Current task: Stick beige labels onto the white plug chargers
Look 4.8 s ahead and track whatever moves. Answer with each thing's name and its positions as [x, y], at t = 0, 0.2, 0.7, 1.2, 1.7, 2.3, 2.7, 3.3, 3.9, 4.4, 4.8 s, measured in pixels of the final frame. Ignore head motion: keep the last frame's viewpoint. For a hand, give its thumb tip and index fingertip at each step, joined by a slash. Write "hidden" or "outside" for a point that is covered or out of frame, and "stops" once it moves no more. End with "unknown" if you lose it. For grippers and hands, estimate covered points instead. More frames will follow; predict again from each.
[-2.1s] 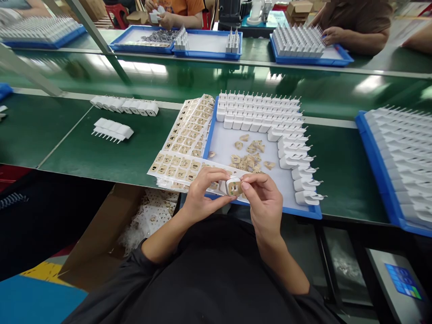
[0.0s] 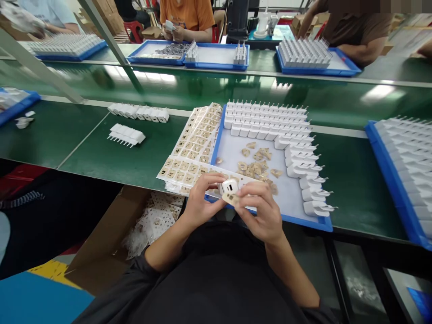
white plug charger: [229, 187] [204, 169] [141, 138] [145, 141] stops
white plug charger: hidden hidden hidden hidden hidden hidden hidden [256, 187] [245, 190] [242, 192] [240, 193]
beige label: [230, 198] [263, 177] hidden hidden hidden hidden hidden hidden hidden hidden hidden
beige label: hidden hidden hidden hidden hidden [259, 193] [260, 205] [244, 218] [239, 209] [243, 194] [241, 194]
narrow sheet of beige labels: [201, 176] [201, 176] [201, 176] [211, 188] [215, 192] [215, 187] [205, 179] stops
left hand: [231, 196]/[225, 181] [206, 174]/[200, 161] [153, 130]/[147, 132] [229, 175]/[233, 167] [238, 181]/[242, 172] [244, 172]/[246, 165] [298, 175]/[303, 167] [241, 189]/[238, 166] [236, 197]/[234, 179] [238, 200]/[238, 183] [238, 199]/[238, 183]
right hand: [240, 202]/[238, 202] [265, 179]/[265, 175] [257, 178]/[253, 172] [257, 181]/[253, 176] [241, 183]/[237, 180] [267, 195]/[266, 194] [265, 208]/[266, 209] [253, 213]/[255, 213] [249, 203]/[250, 204] [251, 189]/[252, 190] [250, 189]/[251, 190]

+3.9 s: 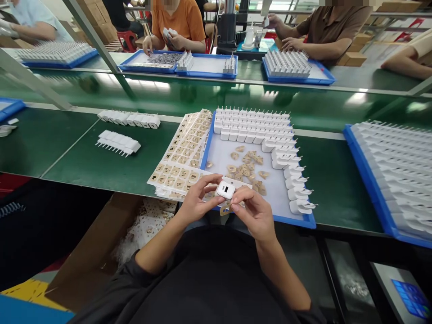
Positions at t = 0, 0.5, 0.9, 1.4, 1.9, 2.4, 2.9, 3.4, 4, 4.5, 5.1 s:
white plug charger: [225, 190] [224, 192] [222, 193] [220, 194] [219, 188] [215, 190] [151, 150] [133, 145] stops
beige label: [225, 210] [228, 195] [226, 195] [223, 196] [222, 197] [218, 194] hidden hidden hidden hidden hidden
beige label: hidden hidden hidden hidden hidden hidden hidden hidden hidden [242, 191] [250, 199]
narrow sheet of beige labels: [192, 181] [192, 181] [192, 181] [192, 181] [192, 181] [192, 181] [192, 181] [192, 181] [204, 190] [211, 186] [203, 180]
left hand: [222, 198]/[221, 181] [225, 201]/[224, 184] [225, 201]/[224, 185] [224, 199]/[224, 187] [222, 197]/[220, 191] [219, 199]/[215, 187] [159, 150]/[156, 144] [148, 142]/[140, 134] [218, 183]/[225, 172] [219, 176]/[223, 168] [279, 167]/[282, 159]
right hand: [234, 203]/[235, 204] [236, 189]/[237, 190] [235, 190]/[235, 190] [229, 190]/[232, 191] [226, 190]/[227, 187] [224, 190]/[222, 189] [257, 170]/[254, 165] [236, 182]/[233, 179] [233, 185]/[225, 179] [245, 188]/[243, 188] [257, 199]/[256, 199]

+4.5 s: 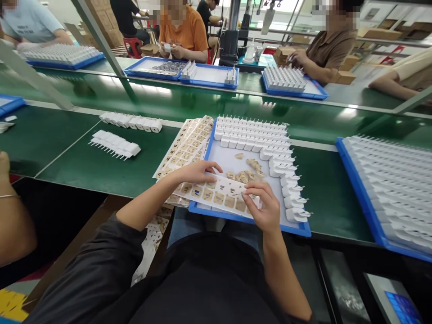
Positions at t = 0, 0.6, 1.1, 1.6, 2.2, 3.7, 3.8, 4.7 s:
white plug charger: hidden hidden [250, 192] [235, 199] [230, 201] [224, 199] [218, 194] [134, 149]
beige label: [240, 197] [247, 206] [234, 226] [237, 213] [232, 200] [227, 206] [235, 226] hidden
narrow sheet of beige labels: [211, 192] [203, 186] stops
left hand: [217, 182]/[222, 174] [275, 175]/[278, 168] [237, 198]/[238, 177] [229, 206]/[228, 188] [230, 207]/[230, 192] [224, 207]/[221, 191] [220, 204]/[216, 187] [144, 151]/[138, 140]
right hand: [244, 195]/[241, 195] [254, 205]/[253, 206] [242, 220]/[244, 220] [244, 203]/[244, 203] [241, 196]/[241, 196] [232, 209]/[232, 210] [240, 209]/[239, 210] [243, 185]/[241, 180]

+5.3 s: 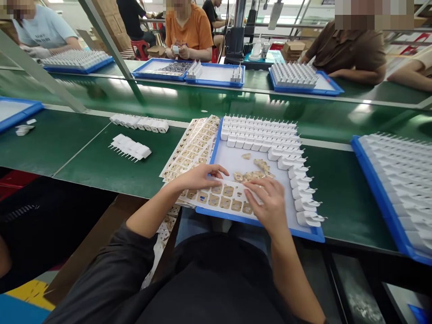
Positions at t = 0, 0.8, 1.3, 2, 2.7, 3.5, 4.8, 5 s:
beige label: hidden hidden hidden hidden hidden hidden [252, 200] [262, 201]
left hand: [223, 184]/[228, 176] [227, 184]/[229, 177] [230, 189]/[234, 180] stops
right hand: [249, 188]/[244, 184] [235, 189]/[232, 186] [239, 193]/[236, 194] [247, 192]/[241, 185] [232, 198]/[237, 191] [240, 197]/[237, 186] [262, 198]/[261, 198] [270, 200]/[270, 200]

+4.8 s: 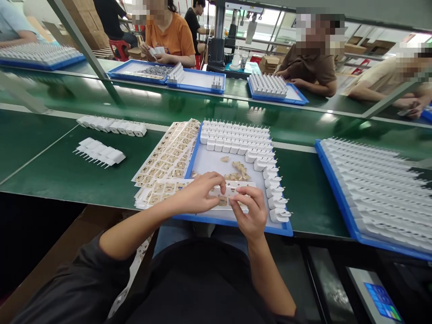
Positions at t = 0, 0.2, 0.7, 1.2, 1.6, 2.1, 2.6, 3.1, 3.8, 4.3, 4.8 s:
white plug charger: hidden hidden hidden [253, 172] [199, 199] [192, 202] [187, 203] [186, 204] [186, 206] [185, 201] [185, 206]
beige label: [224, 201] [234, 201] [233, 199] [239, 200] [200, 227] [200, 219] [199, 204] [198, 205] [197, 207] stops
left hand: [215, 195]/[223, 191] [237, 167]/[242, 158] [249, 157]/[255, 156] [248, 174]/[248, 163] [197, 205]/[194, 190] [197, 211]/[197, 192] [200, 211]/[199, 194] [200, 212]/[197, 195] [198, 211]/[195, 197] stops
right hand: [234, 198]/[231, 198] [242, 199]/[241, 199] [241, 198]/[239, 199] [246, 198]/[244, 198] [208, 218]/[207, 220] [206, 212]/[206, 213] [206, 198]/[206, 195] [205, 199]/[206, 196] [208, 195]/[212, 189] [201, 203]/[201, 200] [203, 203]/[199, 199]

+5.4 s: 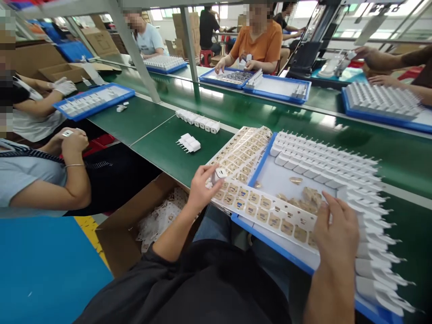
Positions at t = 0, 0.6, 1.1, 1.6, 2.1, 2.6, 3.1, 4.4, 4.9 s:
white plug charger: [218, 176] [193, 156] [179, 144] stops
white plug charger: hidden hidden hidden hidden hidden hidden [285, 219] [277, 214] hidden
beige label: hidden hidden hidden hidden [293, 229] [293, 233] [291, 239] [286, 234] [283, 233]
narrow sheet of beige labels: [260, 206] [260, 206] [268, 216] [267, 218] [270, 211] stops
left hand: [222, 178]/[220, 164] [202, 148]/[200, 138] [264, 201]/[271, 194] [273, 207]/[277, 197] [289, 186]/[292, 181] [350, 208]/[359, 200] [289, 236]/[291, 200] [285, 232]/[278, 207] unknown
right hand: [325, 202]/[323, 190] [292, 206]/[288, 199] [289, 209]/[284, 202] [279, 210]/[275, 209] [303, 233]/[301, 233] [305, 235]/[300, 236] [303, 238]/[298, 239] [295, 233]/[292, 231] [292, 231]/[290, 230]

